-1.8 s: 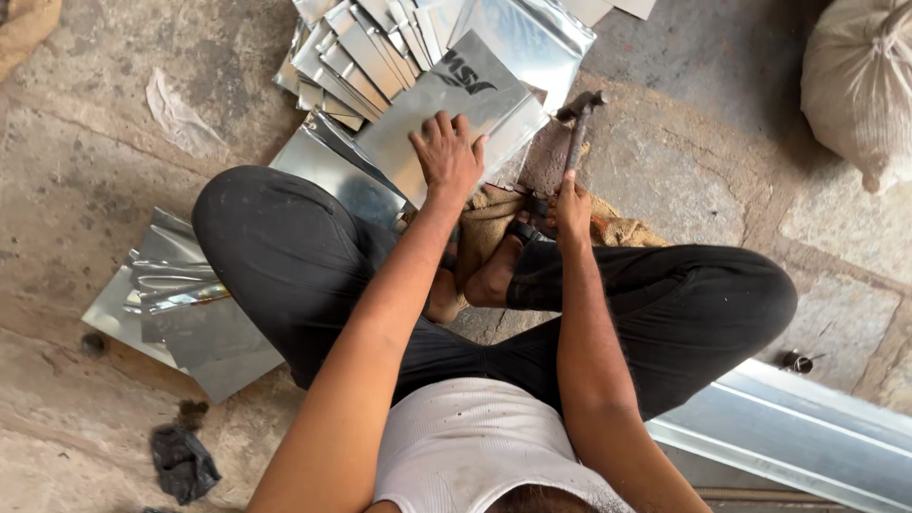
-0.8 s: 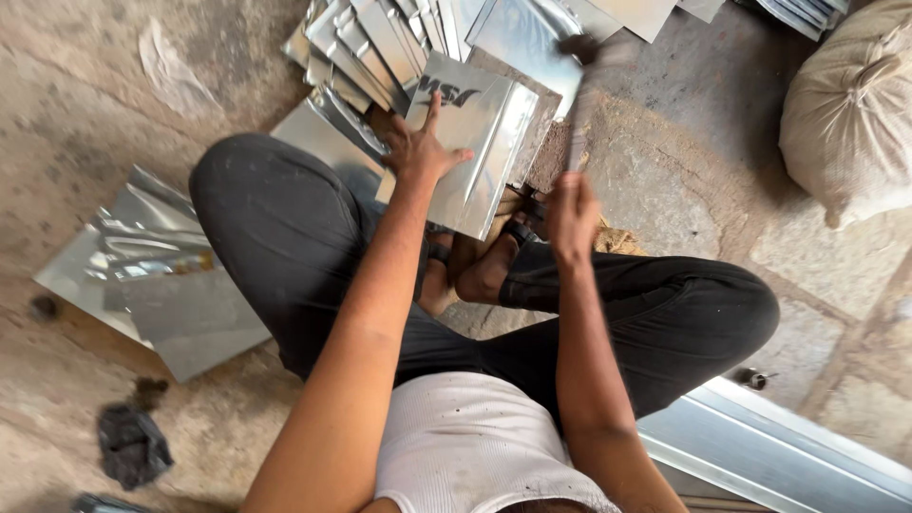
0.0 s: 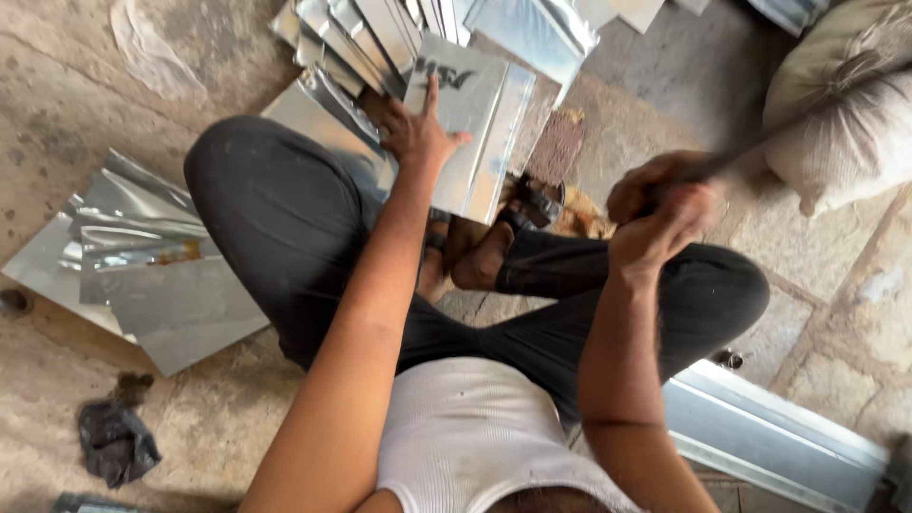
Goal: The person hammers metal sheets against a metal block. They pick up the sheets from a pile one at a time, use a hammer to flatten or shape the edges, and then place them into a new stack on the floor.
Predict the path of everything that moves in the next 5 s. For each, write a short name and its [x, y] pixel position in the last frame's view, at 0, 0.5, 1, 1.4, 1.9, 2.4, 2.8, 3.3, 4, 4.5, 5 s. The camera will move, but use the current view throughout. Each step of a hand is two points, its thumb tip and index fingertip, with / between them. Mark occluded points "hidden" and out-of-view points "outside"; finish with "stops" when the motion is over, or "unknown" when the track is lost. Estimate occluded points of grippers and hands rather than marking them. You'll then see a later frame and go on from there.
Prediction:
ball-peen hammer: [777, 131] [696, 116] [545, 128] [528, 138] [543, 139] [545, 108] [559, 103] [563, 145] [562, 165] [563, 166] [606, 145]
metal sheet with JSW logo: [467, 128] [462, 135] [459, 148] [461, 137] [468, 134] [461, 144] [460, 136] [468, 128] [508, 58] [473, 117] [471, 129]
left hand: [470, 146]/[429, 82] [467, 150]/[429, 84] [470, 150]/[430, 88] [469, 146]/[430, 83] [470, 146]/[433, 83] [467, 149]/[431, 89] [466, 148]/[428, 89] [452, 127]/[393, 94] [460, 80]/[457, 76] [448, 150]/[460, 146] [503, 150]/[480, 94]
right hand: [673, 201]/[642, 193] [653, 182]/[624, 193] [554, 178]/[547, 190] [542, 167]/[540, 177] [553, 159]/[547, 169] [554, 152]/[547, 168] [547, 163]/[539, 176] [558, 185]/[545, 199] [561, 191]/[537, 209] [577, 190]/[543, 203] [581, 182]/[562, 196]

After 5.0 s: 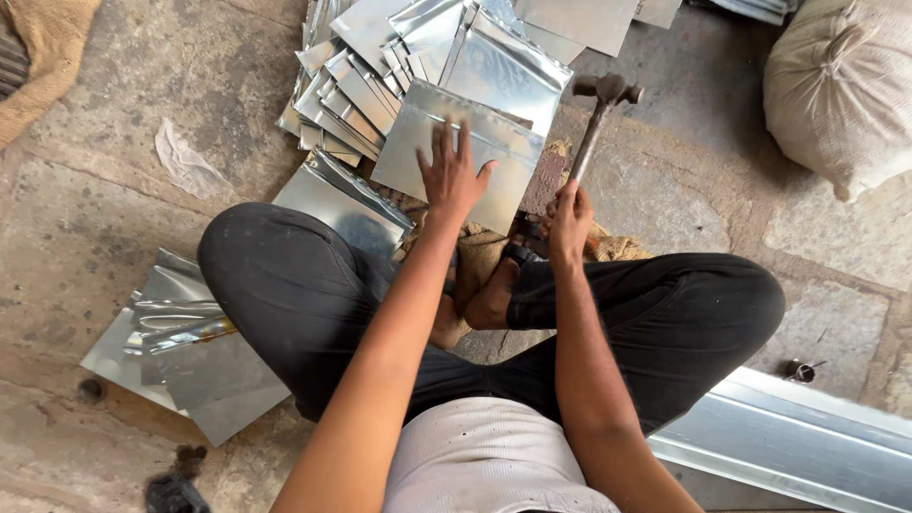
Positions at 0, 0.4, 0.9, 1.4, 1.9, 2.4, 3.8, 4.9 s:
ball-peen hammer: [587, 143] [734, 137] [529, 103] [558, 117] [562, 138] [615, 137] [566, 175] [552, 181]
left hand: [493, 170]/[460, 124] [500, 193]/[459, 118] [503, 193]/[455, 119] [507, 186]/[456, 114] [506, 176]/[457, 109] [505, 173]/[459, 115] [376, 143]/[376, 151] [161, 190]/[151, 170]
right hand: [571, 183]/[557, 200] [624, 192]/[608, 189] [542, 175]/[545, 178] [558, 183]/[560, 192] [559, 199]/[560, 203] [585, 196]/[577, 202] [537, 212]/[541, 220] [531, 218]/[530, 226]

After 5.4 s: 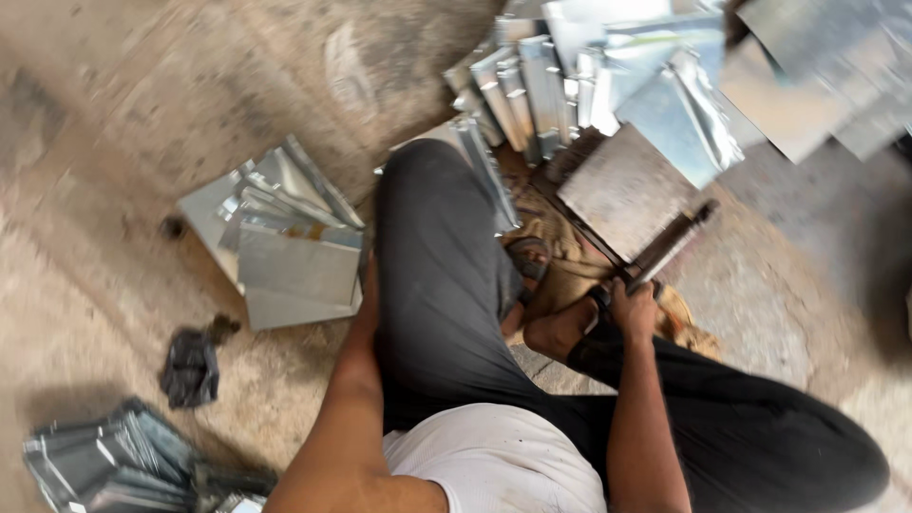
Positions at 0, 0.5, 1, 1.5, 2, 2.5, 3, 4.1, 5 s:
ball-peen hammer: [670, 249] [672, 260] [671, 251] [669, 253] [674, 235] [671, 231] [667, 238] [681, 235] [682, 235]
shiny metal sheet with folded edge: [463, 150] [429, 202] [408, 210] [245, 269] [224, 265] stops
shiny metal sheet with folded edge: hidden hidden hidden [442, 190] [450, 193] [445, 193] [446, 183] [445, 192] [228, 234]
left hand: [386, 251]/[383, 245] [440, 239]/[417, 232] [372, 229]/[377, 230] [340, 228]/[317, 224] [436, 217]/[407, 219] [445, 227]/[416, 225] [444, 203]/[418, 201] [419, 203]/[412, 206] [317, 242]/[313, 237]
right hand: [615, 276]/[642, 281] [609, 275]/[632, 281] [612, 275]/[626, 280] [612, 276]/[621, 285] [608, 276]/[615, 266] [607, 267]/[612, 254] [605, 276]/[612, 262] [618, 270]/[630, 266] [615, 264]/[635, 261]

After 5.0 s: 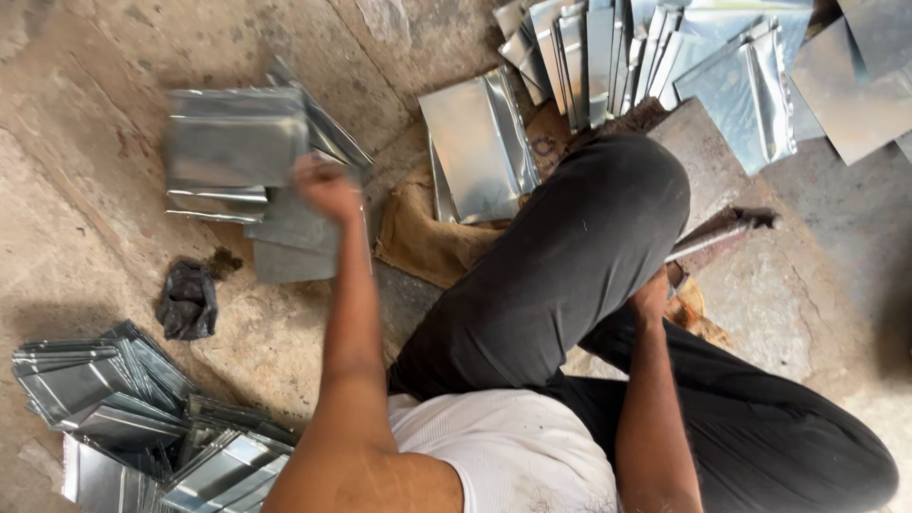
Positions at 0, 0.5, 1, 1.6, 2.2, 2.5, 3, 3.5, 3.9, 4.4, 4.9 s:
ball-peen hammer: [710, 239] [710, 235] [713, 236] [713, 233] [710, 244] [696, 247] [679, 258] [663, 258] [654, 262] [648, 259] [650, 254]
shiny metal sheet with folded edge: [235, 138] [161, 155] [161, 155] [161, 155] [161, 155] [161, 155] [161, 155] [161, 155] hidden hidden hidden
shiny metal sheet with folded edge: [477, 143] [474, 139] [260, 144] [233, 198] [233, 198] [233, 198] [233, 198] hidden hidden hidden hidden
shiny metal sheet with folded edge: hidden hidden [472, 158] [470, 156] [455, 126] [357, 109] [263, 158] [263, 158] [263, 158] [263, 158] hidden
shiny metal sheet with folded edge: [737, 97] [737, 97] [737, 97] [737, 97] [737, 97] [737, 97] [737, 97] [737, 97] [737, 97] [782, 141] outside
left hand: [330, 169]/[326, 162] [454, 153]/[447, 147] [248, 191]/[220, 196] [465, 177]/[424, 163] [434, 142]/[425, 136] [315, 131]/[307, 130] [327, 75]/[280, 48] [691, 72]/[687, 37] [706, 117]/[709, 60] [725, 104]/[717, 83] outside
right hand: [634, 255]/[652, 257] [630, 254]/[648, 253] [635, 255]/[642, 255] [649, 250]/[645, 239] [632, 260]/[641, 256] [622, 266]/[642, 260] [620, 272]/[621, 279] [605, 268]/[613, 280] [601, 270]/[610, 278] [594, 269]/[605, 278] [593, 266]/[601, 273]

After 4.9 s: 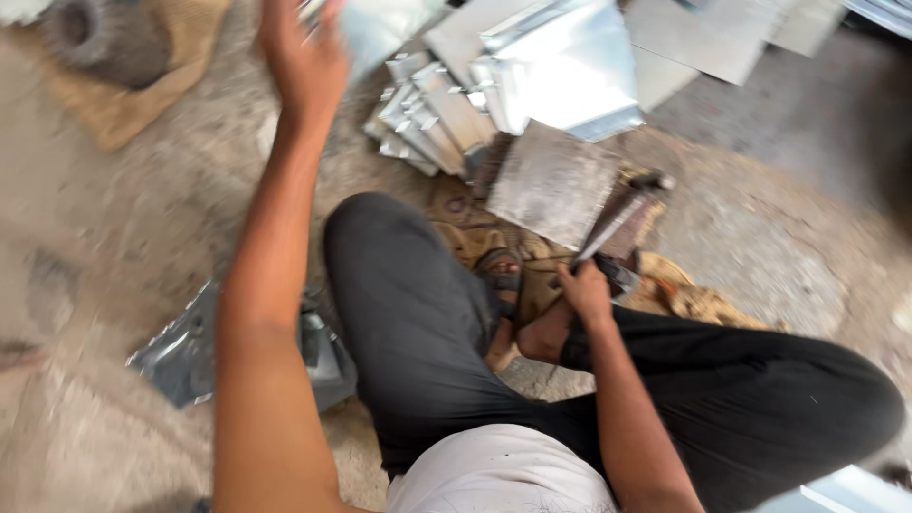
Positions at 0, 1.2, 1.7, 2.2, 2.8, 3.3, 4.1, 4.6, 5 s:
shiny metal sheet with folded edge: [373, 29] hidden [285, 296] [285, 296] [285, 296] hidden hidden hidden hidden
shiny metal sheet with folded edge: [563, 68] [563, 68] [563, 68] [608, 88] [367, 6] [240, 320] hidden hidden hidden
small stack of metal sheets: hidden hidden hidden hidden [603, 82] [603, 82] [606, 83] [602, 98] [633, 100]
left hand: [274, 38]/[259, 29] outside [564, 46]/outside [602, 76]/[604, 24] [339, 73]/[315, 27] [269, 318]/[247, 316] [576, 95]/[569, 54] [569, 63]/[531, 29] [595, 103]/[579, 57]

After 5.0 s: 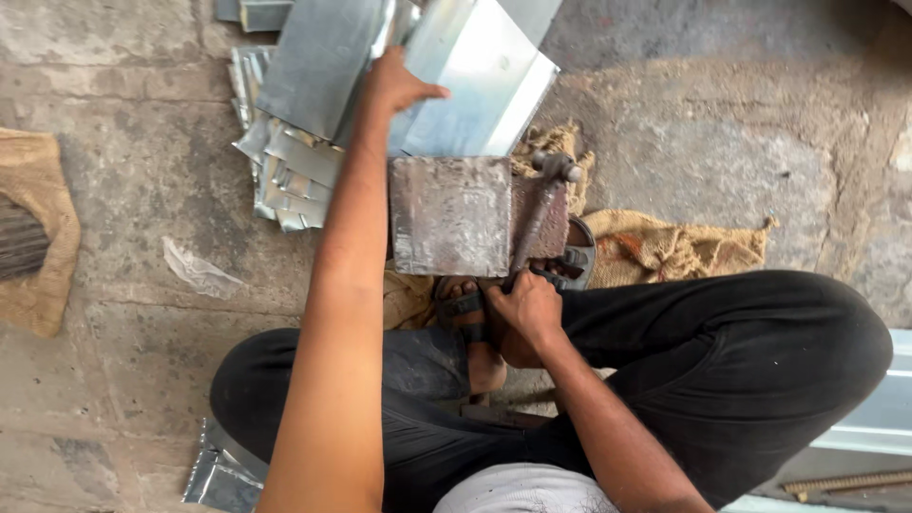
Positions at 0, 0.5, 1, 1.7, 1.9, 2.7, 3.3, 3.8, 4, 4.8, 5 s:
ball-peen hammer: [536, 221] [533, 221] [543, 212] [538, 210] [536, 209] [516, 208] [535, 188] [531, 189] [531, 195] [545, 171] [545, 192]
small stack of metal sheets: [467, 83] [438, 69] [260, 197] [264, 238] [265, 240] [254, 238] stops
shiny metal sheet with folded edge: hidden hidden hidden [323, 146] [323, 146] [318, 151] [392, 158] [438, 204] [439, 209] [414, 159] [423, 164]
left hand: [443, 93]/[401, 51] [412, 85]/[374, 39] [241, 208]/[212, 193] [302, 200]/[250, 187] [309, 201]/[282, 201] [314, 175]/[298, 161] [441, 200]/[457, 169] [446, 209]/[411, 152] [442, 214]/[385, 148] [359, 157]/[349, 157] [375, 153]/[353, 139]
right hand: [491, 286]/[521, 285] [493, 286]/[522, 279] [499, 281]/[530, 271] [498, 272]/[532, 262] [495, 269]/[529, 258] [483, 265]/[529, 252] [497, 246]/[525, 237] [503, 250]/[525, 235] [501, 251]/[526, 234] [532, 208]/[558, 196] [529, 217]/[553, 212]

